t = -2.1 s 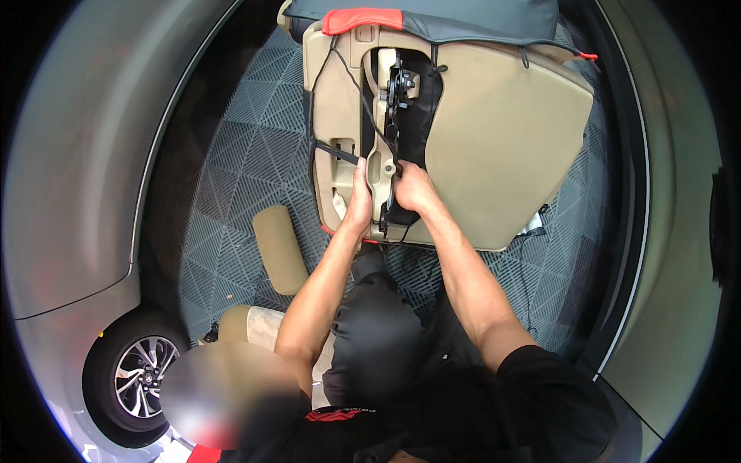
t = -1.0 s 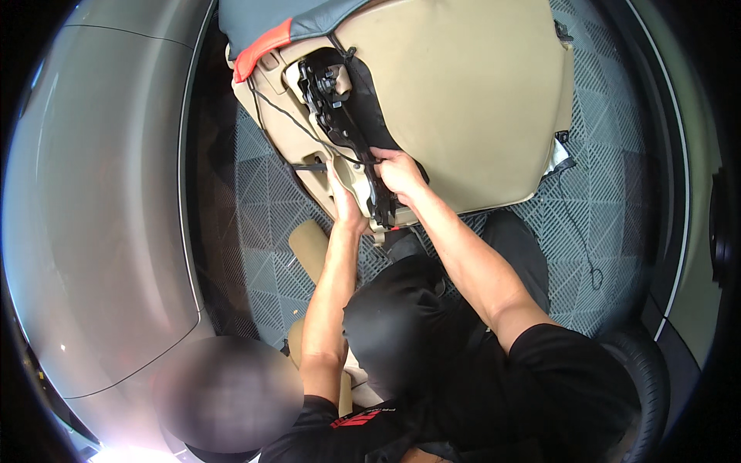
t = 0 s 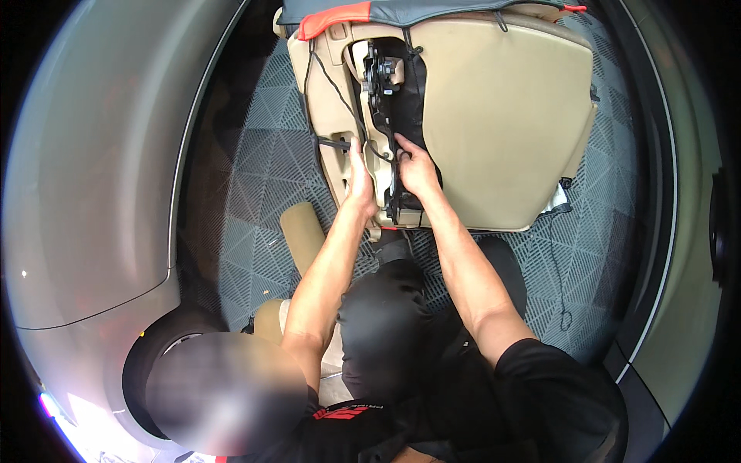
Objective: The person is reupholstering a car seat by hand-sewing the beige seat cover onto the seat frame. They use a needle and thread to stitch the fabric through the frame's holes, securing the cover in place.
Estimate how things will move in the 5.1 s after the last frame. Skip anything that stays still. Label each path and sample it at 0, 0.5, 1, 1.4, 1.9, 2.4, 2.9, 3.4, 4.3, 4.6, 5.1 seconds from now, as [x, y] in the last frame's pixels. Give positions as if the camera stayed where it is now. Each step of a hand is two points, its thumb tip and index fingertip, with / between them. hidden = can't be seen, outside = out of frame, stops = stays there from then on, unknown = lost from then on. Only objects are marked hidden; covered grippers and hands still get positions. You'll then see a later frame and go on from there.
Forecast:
black seat cover drawstring cord: [364, 137] [370, 137] [367, 130] [369, 127] [391, 132] [409, 136] [420, 123] [420, 121] [423, 123] [422, 108] [411, 105]
left hand: [350, 139]/[384, 140] [356, 143]/[385, 144] [353, 143]/[381, 145] [356, 143]/[379, 140] [375, 162]/[373, 150] [429, 150]/[414, 141] [434, 130]/[435, 120] [424, 123]/[431, 123] [426, 123]/[431, 129] [424, 119]/[425, 118] [437, 128]/[427, 132]
right hand: [404, 150]/[398, 134] [401, 141]/[398, 151] [399, 148]/[388, 144] [404, 142]/[399, 147] [459, 124]/[447, 129] [446, 126]/[441, 137] [443, 125]/[442, 125] [439, 119]/[437, 119] [442, 130]/[442, 124] [440, 108]/[442, 111] [428, 48]/[407, 40]

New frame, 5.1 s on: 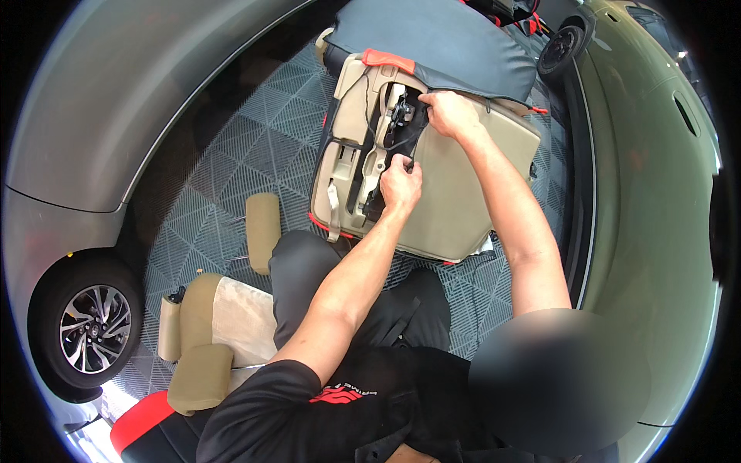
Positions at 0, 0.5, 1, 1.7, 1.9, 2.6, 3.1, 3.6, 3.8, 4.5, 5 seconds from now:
black seat cover drawstring cord: [405, 141] [405, 142] [414, 155] [413, 175] [452, 134] [401, 171] [409, 176] [434, 169] [430, 169] [415, 168] [407, 177]
left hand: [417, 163]/[408, 164] [418, 164]/[409, 165] [417, 169]/[409, 171] [402, 179]/[395, 178] [406, 180]/[400, 180] [402, 178]/[408, 180] [390, 177]/[389, 174] [398, 176]/[400, 179] [403, 178]/[406, 183] [404, 179]/[408, 182] [408, 180]/[415, 181]
right hand: [434, 108]/[422, 97] [440, 114]/[431, 111] [449, 124]/[444, 125] [450, 166]/[449, 165] [506, 168]/[505, 169] [405, 189]/[406, 178] [423, 178]/[418, 181] [476, 187]/[464, 199] [446, 206]/[445, 205] [425, 180]/[425, 177] [410, 180]/[409, 184]

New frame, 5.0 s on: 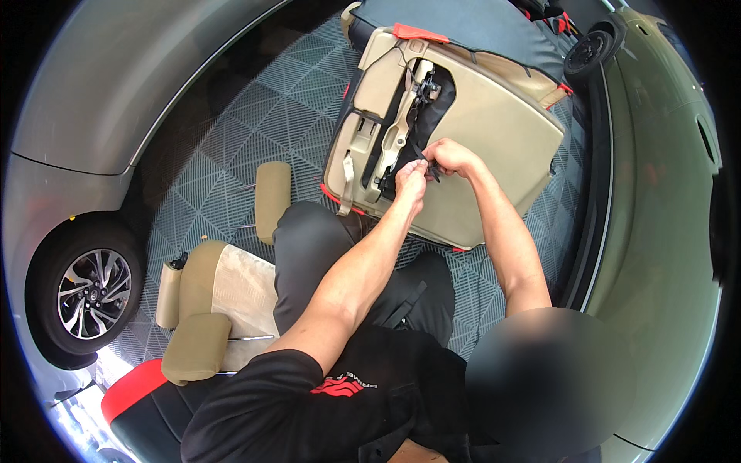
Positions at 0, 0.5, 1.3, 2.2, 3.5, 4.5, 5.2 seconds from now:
black seat cover drawstring cord: [423, 155] [415, 153] [464, 147] [468, 137] [457, 104] [449, 89] [455, 94]
left hand: [423, 158]/[430, 161] [412, 157]/[421, 159] [423, 148]/[429, 149] [454, 154]/[451, 148] [474, 122]/[470, 128] [469, 82]/[479, 88] [464, 81]/[463, 74]
right hand: [426, 159]/[424, 163] [417, 144]/[419, 153] [515, 135]/[509, 156] [505, 106]/[499, 125] [457, 64]/[465, 65] [463, 59]/[464, 61] [470, 71]/[470, 65]

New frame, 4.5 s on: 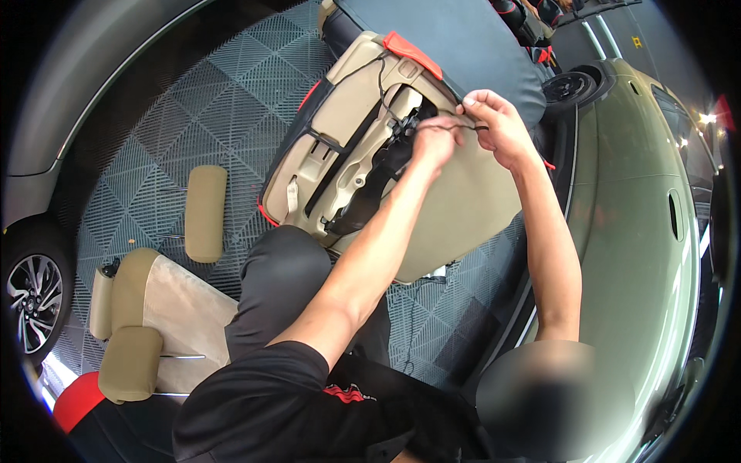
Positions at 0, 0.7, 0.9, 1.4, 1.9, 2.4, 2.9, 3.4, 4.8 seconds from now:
black seat cover drawstring cord: [434, 126] [437, 131] [432, 126] [433, 121] [437, 119] [440, 123] [417, 165] [415, 156] [386, 175]
left hand: [457, 122]/[465, 129] [452, 120]/[453, 111] [451, 115]/[443, 104] [453, 108]/[451, 107] [462, 110]/[463, 107] [464, 109]/[463, 107] [436, 159]/[437, 141] [404, 157]/[410, 144] [427, 127]/[413, 119]
right hand: [465, 102]/[463, 102] [464, 111]/[465, 103] [464, 110]/[468, 100] [466, 117]/[464, 109] [469, 140]/[468, 123] [471, 101]/[475, 102] [480, 143]/[470, 150] [455, 148]/[447, 159] [434, 159]/[423, 163]

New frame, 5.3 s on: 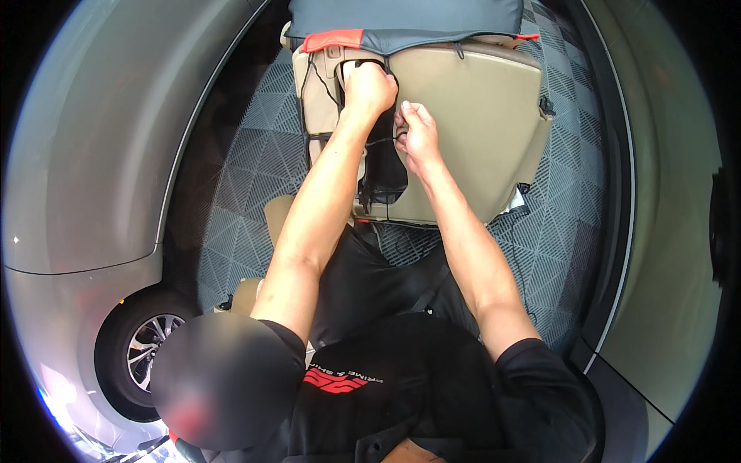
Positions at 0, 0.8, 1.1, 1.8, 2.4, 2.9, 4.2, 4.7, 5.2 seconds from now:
black seat cover drawstring cord: [384, 139] [375, 93] [372, 89] [376, 78] [376, 78] [377, 85] [397, 89] [410, 95] [368, 152]
left hand: [387, 75]/[380, 79] [374, 73]/[372, 80] [373, 75]/[369, 80] [374, 79]/[372, 78] [373, 74]/[366, 72] [372, 76]/[373, 81] [390, 81]/[385, 81] [373, 98]/[371, 102] [284, 186]/[289, 174]
right hand: [403, 101]/[399, 111] [380, 96]/[386, 92] [387, 91]/[388, 91] [382, 77]/[380, 62] [385, 76]/[382, 63] [388, 83]/[386, 81] [386, 59]/[394, 67] [463, 47]/[465, 64] [384, 218]/[385, 218]

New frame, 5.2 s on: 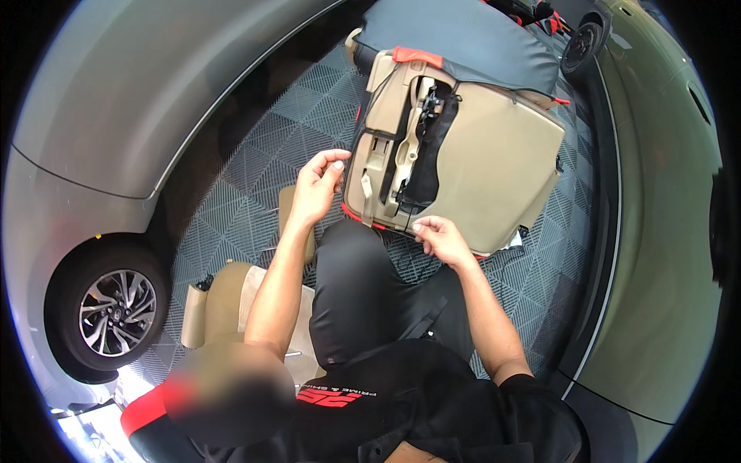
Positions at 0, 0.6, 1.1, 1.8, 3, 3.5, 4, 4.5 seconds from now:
black seat cover drawstring cord: [417, 162] [383, 130] [394, 119] [373, 125] [374, 106] [381, 95] stops
left hand: [344, 162]/[348, 155] [345, 191]/[353, 187] [336, 169]/[343, 168] [398, 81]/[393, 81] [375, 95]/[369, 98] [384, 79]/[377, 80] [383, 79]/[380, 82] [383, 79]/[383, 80]
right hand: [416, 224]/[413, 226] [375, 160]/[367, 160] [378, 172]/[376, 180] [345, 177]/[355, 186] [392, 89]/[398, 86] [379, 92]/[376, 97] [387, 92]/[380, 99] [389, 84]/[389, 90]

